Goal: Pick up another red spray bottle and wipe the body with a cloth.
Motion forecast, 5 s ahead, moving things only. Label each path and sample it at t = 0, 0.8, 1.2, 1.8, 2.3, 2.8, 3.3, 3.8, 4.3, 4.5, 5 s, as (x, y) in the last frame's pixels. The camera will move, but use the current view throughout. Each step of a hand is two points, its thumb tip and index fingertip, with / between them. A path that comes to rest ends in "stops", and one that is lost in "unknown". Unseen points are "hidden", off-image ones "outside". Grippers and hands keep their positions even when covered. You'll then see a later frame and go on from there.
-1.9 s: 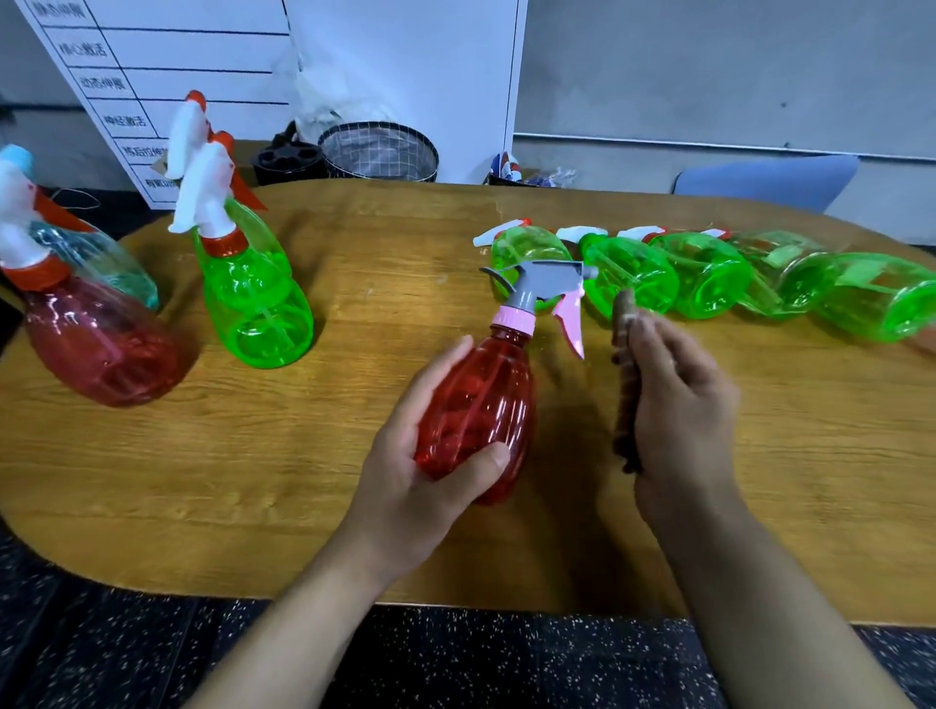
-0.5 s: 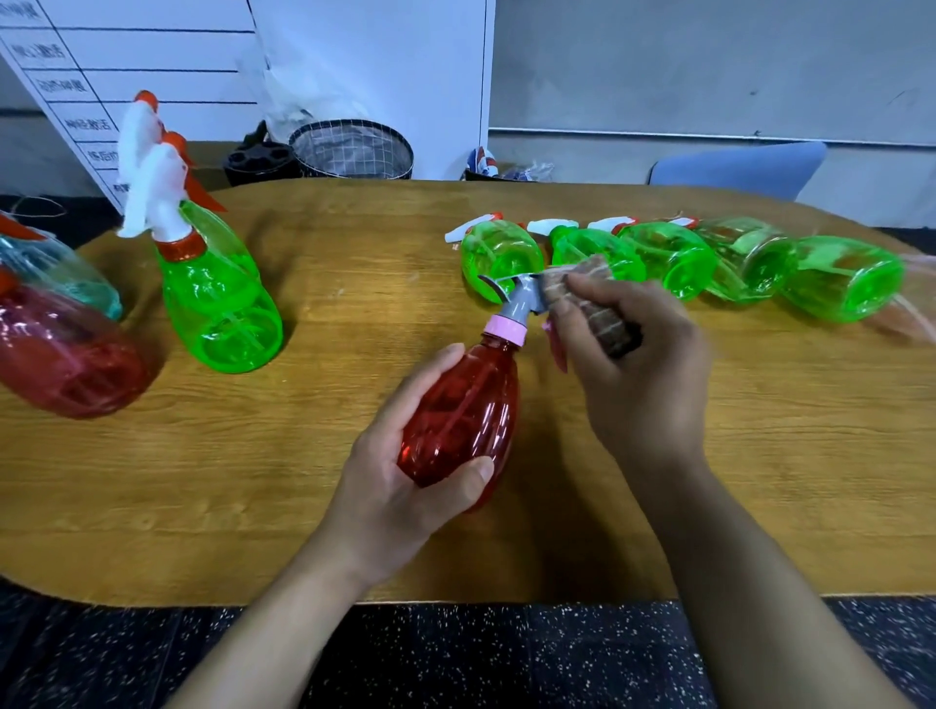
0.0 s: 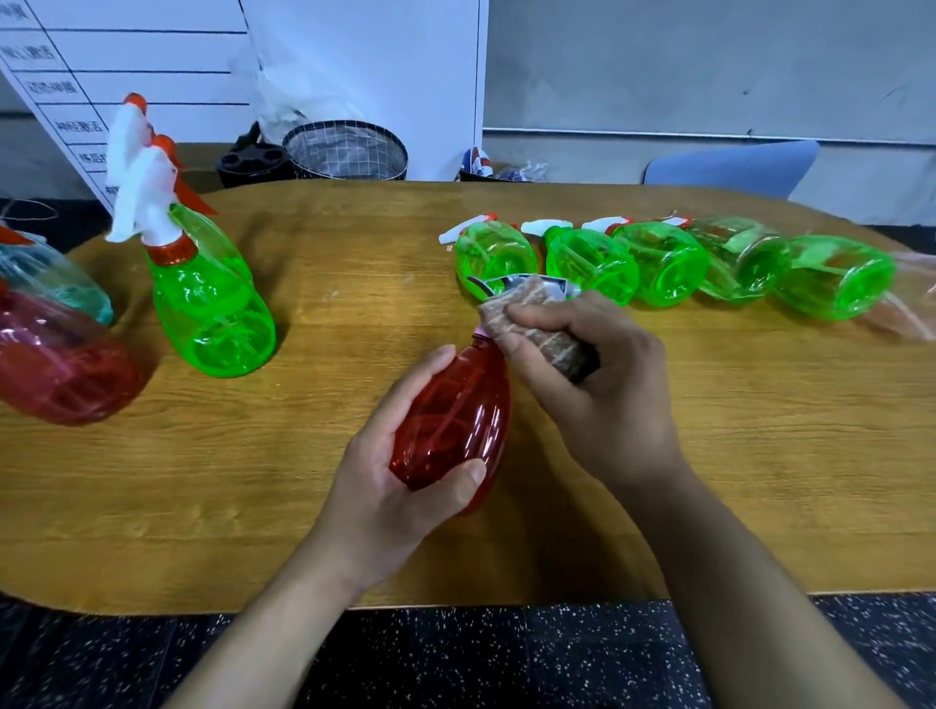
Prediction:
red spray bottle with grey and pink trigger: (458, 408) (459, 409) (455, 406) (458, 408) (458, 409) (420, 374) (429, 391) (408, 381) (415, 375) (412, 352) (395, 371)
brown patterned cloth: (538, 330) (591, 309) (575, 339) (624, 324) (623, 316) (512, 378) (509, 375) (463, 361) (499, 363) (434, 389) (445, 377)
left hand: (484, 470)/(459, 359) (486, 472)/(459, 359) (483, 468)/(451, 354) (483, 472)/(454, 355) (484, 477)/(460, 357) (438, 408)/(392, 328) (475, 443)/(391, 320) (445, 403)/(386, 310) (451, 419)/(382, 312) (425, 405)/(387, 312) (424, 401)/(375, 309)
right hand: (518, 333)/(524, 315) (562, 309)/(572, 288) (551, 345)/(555, 332) (599, 305)/(605, 295) (600, 296)/(606, 288) (498, 379)/(490, 364) (499, 341)/(487, 330) (457, 381)/(457, 363) (486, 378)/(487, 365) (427, 410)/(425, 392) (434, 401)/(437, 386)

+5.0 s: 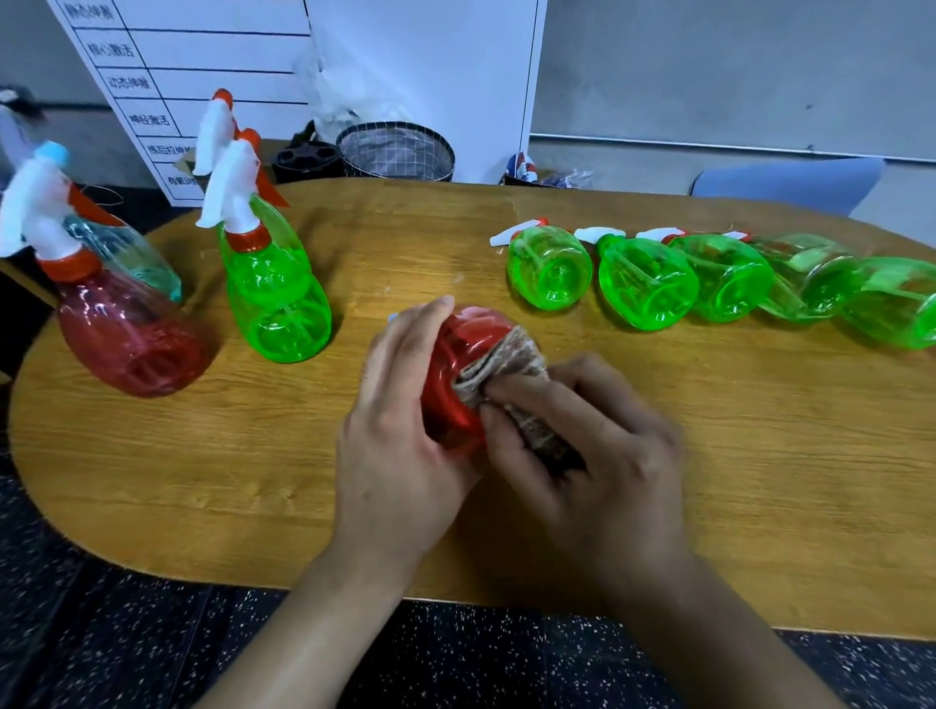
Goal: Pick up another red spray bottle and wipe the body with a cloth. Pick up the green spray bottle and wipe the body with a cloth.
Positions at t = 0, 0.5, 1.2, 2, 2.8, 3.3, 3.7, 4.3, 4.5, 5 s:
red spray bottle with grey and pink trigger: (456, 368) (457, 372) (465, 370) (332, 336) (314, 324) stops
brown patterned cloth: (510, 377) (525, 380) (542, 392) (524, 396) (589, 355) (666, 344) (633, 349) (601, 370) (596, 350) (545, 389)
green spray bottle with white and orange trigger: (547, 265) (547, 265) (547, 265) (547, 265) (547, 265) (557, 264) (527, 292) (533, 370) (531, 369) (538, 372)
left hand: (485, 399)/(442, 306) (491, 406)/(438, 307) (507, 444)/(436, 319) (366, 392)/(283, 307) (512, 350)/(452, 275) (606, 294)/(575, 201) (597, 323)/(526, 246) (540, 441)/(500, 345) (540, 404)/(502, 327) (507, 380)/(519, 334)
right hand: (499, 401)/(502, 385) (516, 401)/(516, 385) (533, 374)/(532, 371) (518, 385)/(514, 371) (580, 345)/(583, 333) (661, 327)/(662, 320) (637, 329)/(626, 323) (614, 365)/(595, 343) (618, 364)/(599, 331) (548, 428)/(522, 387)

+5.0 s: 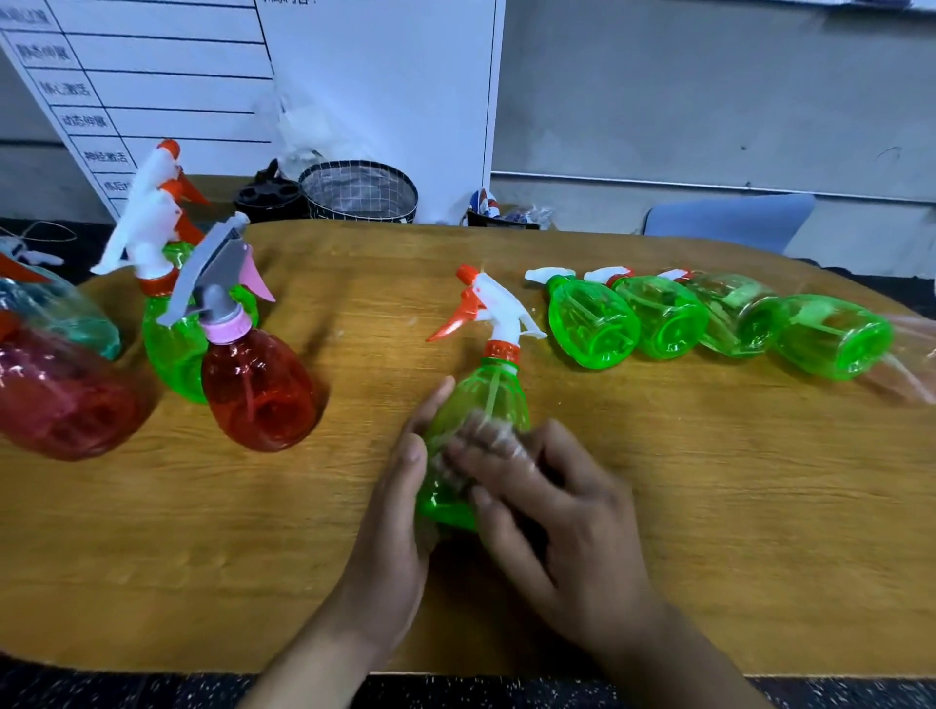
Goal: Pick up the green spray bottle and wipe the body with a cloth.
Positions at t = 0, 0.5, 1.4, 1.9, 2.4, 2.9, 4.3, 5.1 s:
brown patterned cloth: (483, 444) (532, 410) (460, 482) (520, 402) (525, 398) (570, 405) (455, 497) (493, 475)
green spray bottle with white and orange trigger: (483, 421) (500, 468) (475, 431) (474, 438) (482, 454) (487, 452) (477, 436) (461, 432)
left hand: (445, 436)/(462, 385) (444, 449)/(489, 396) (403, 427)/(458, 383) (460, 449)/(448, 377) (481, 470)/(473, 390) (479, 473)/(470, 388) (403, 436)/(470, 382) (388, 425)/(450, 382)
right hand: (486, 484)/(460, 442) (538, 425)/(522, 380) (454, 525)/(428, 489) (538, 423)/(523, 380) (524, 409)/(515, 370) (554, 391)/(543, 385) (442, 527)/(423, 495) (493, 499)/(472, 460)

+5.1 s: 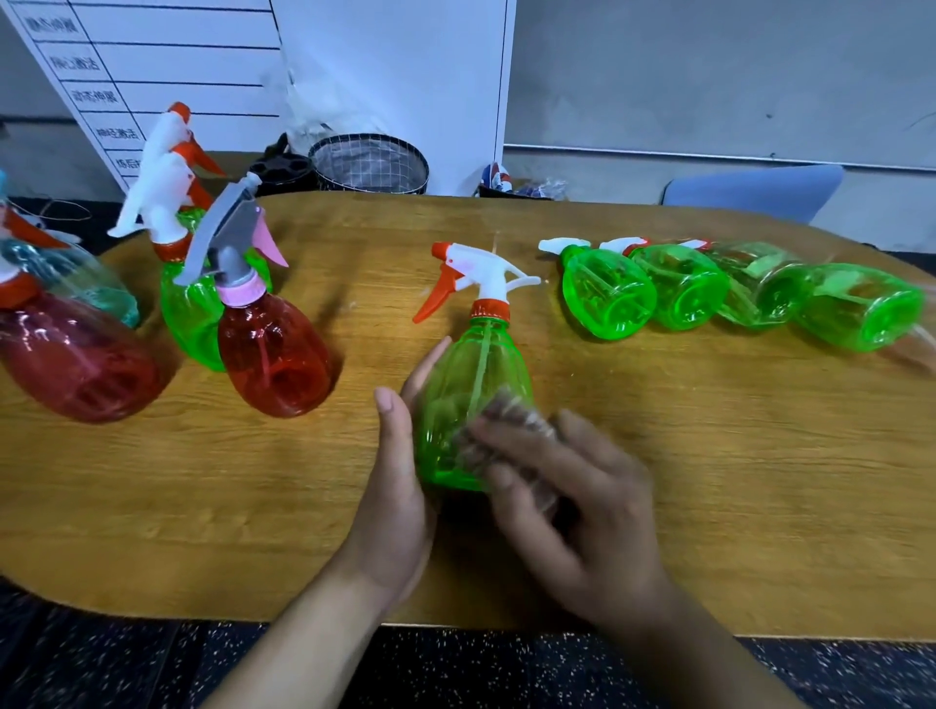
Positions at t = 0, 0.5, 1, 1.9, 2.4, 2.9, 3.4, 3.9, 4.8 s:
brown patterned cloth: (506, 436) (555, 379) (514, 397) (497, 440) (482, 444) (549, 398) (559, 361) (482, 466) (561, 364)
green spray bottle with white and orange trigger: (474, 398) (500, 411) (487, 408) (486, 393) (483, 394) (491, 412) (513, 427) (495, 402) (522, 441)
left hand: (402, 386)/(462, 347) (478, 404)/(474, 345) (460, 409)/(477, 351) (452, 396)/(467, 341) (421, 388)/(469, 344) (511, 428)/(481, 343) (482, 420)/(501, 360) (454, 405)/(481, 349) (488, 432)/(517, 378)
right hand: (506, 458)/(485, 421) (579, 379)/(556, 347) (515, 432)/(498, 378) (502, 472)/(469, 433) (471, 479)/(448, 438) (575, 382)/(554, 362) (587, 361)/(565, 321) (485, 492)/(458, 456) (569, 383)/(558, 339)

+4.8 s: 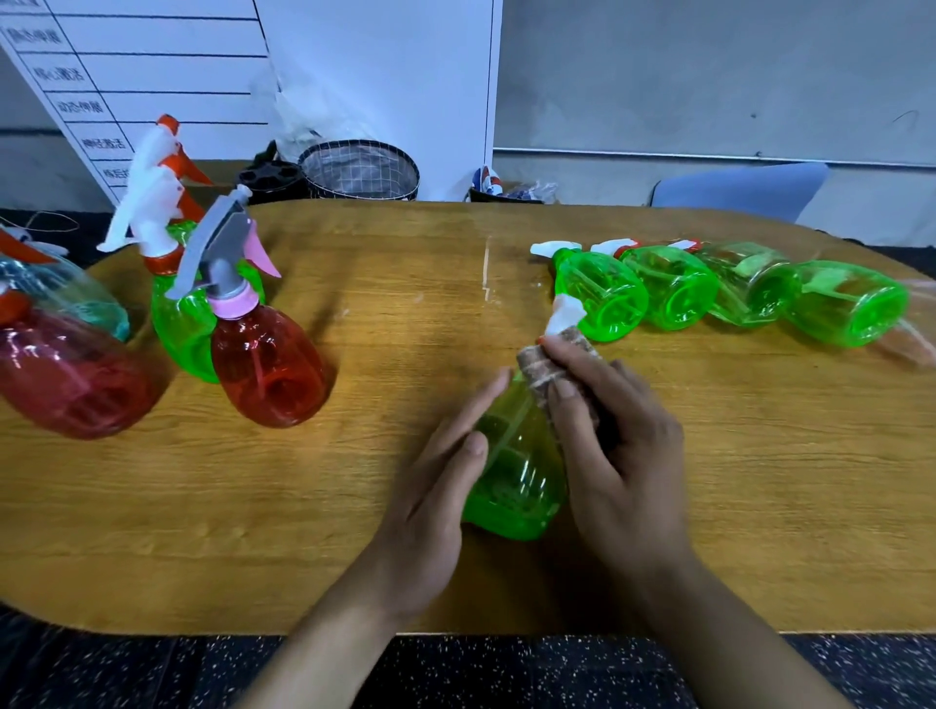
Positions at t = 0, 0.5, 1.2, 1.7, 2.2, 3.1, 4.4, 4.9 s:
brown patterned cloth: (556, 368) (487, 448) (548, 384) (480, 458) (516, 400) (470, 450) (548, 365) (547, 373)
green spray bottle with white and orange trigger: (519, 446) (478, 403) (495, 420) (487, 404) (490, 426) (474, 398) (496, 419) (495, 414)
left hand: (485, 437)/(512, 383) (436, 410)/(460, 351) (468, 414)/(477, 353) (450, 411)/(470, 351) (468, 419)/(482, 360) (439, 401)/(462, 349) (493, 424)/(485, 350) (478, 422)/(477, 352)
right hand: (564, 386)/(552, 343) (491, 477)/(465, 437) (570, 387)/(555, 353) (475, 495)/(450, 461) (512, 426)/(500, 373) (464, 482)/(436, 449) (561, 367)/(543, 348) (573, 374)/(557, 343)

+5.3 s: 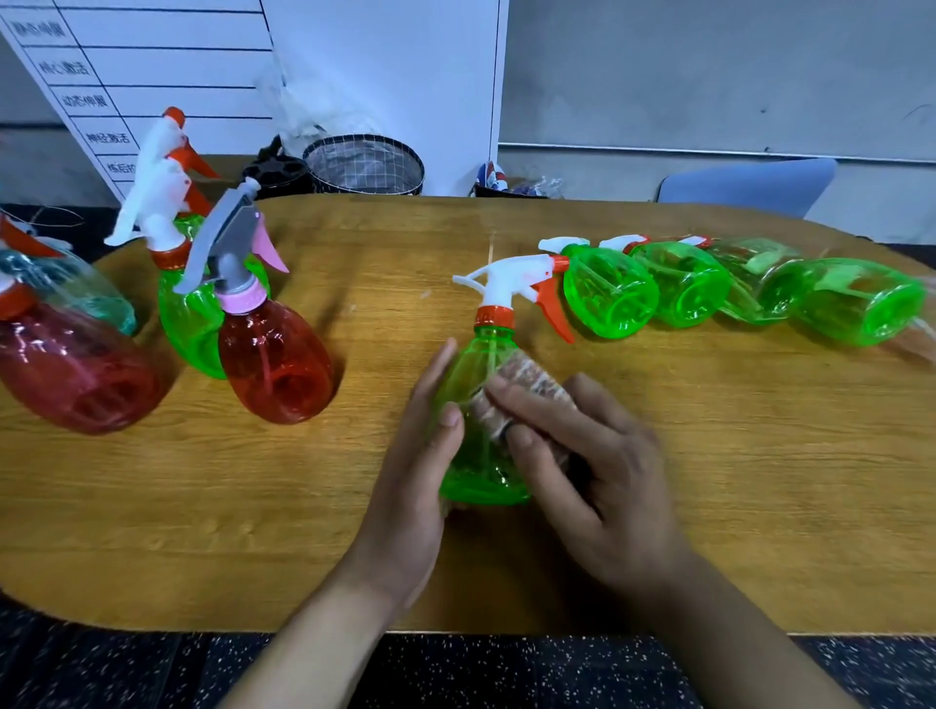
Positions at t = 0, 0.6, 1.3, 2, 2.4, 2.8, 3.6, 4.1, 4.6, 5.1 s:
brown patterned cloth: (519, 398) (514, 401) (487, 450) (569, 383) (558, 369) (484, 459) (541, 395) (492, 459) (551, 389) (498, 423)
green spray bottle with white and orange trigger: (486, 406) (483, 409) (474, 394) (508, 413) (511, 417) (492, 398) (498, 417) (483, 393) (496, 408) (494, 405)
left hand: (475, 412)/(468, 342) (441, 403)/(475, 349) (409, 386)/(458, 344) (492, 427)/(474, 348) (462, 421)/(492, 356) (450, 412)/(478, 347) (449, 413)/(493, 356) (448, 382)/(466, 337) (462, 391)/(464, 334) (456, 409)/(474, 348)
right hand: (525, 425)/(504, 378) (514, 433)/(488, 389) (486, 489)/(460, 436) (601, 377)/(578, 350) (579, 372)/(560, 331) (482, 494)/(454, 460) (539, 425)/(518, 376) (487, 490)/(461, 450) (568, 379)/(547, 352) (501, 458)/(479, 417)

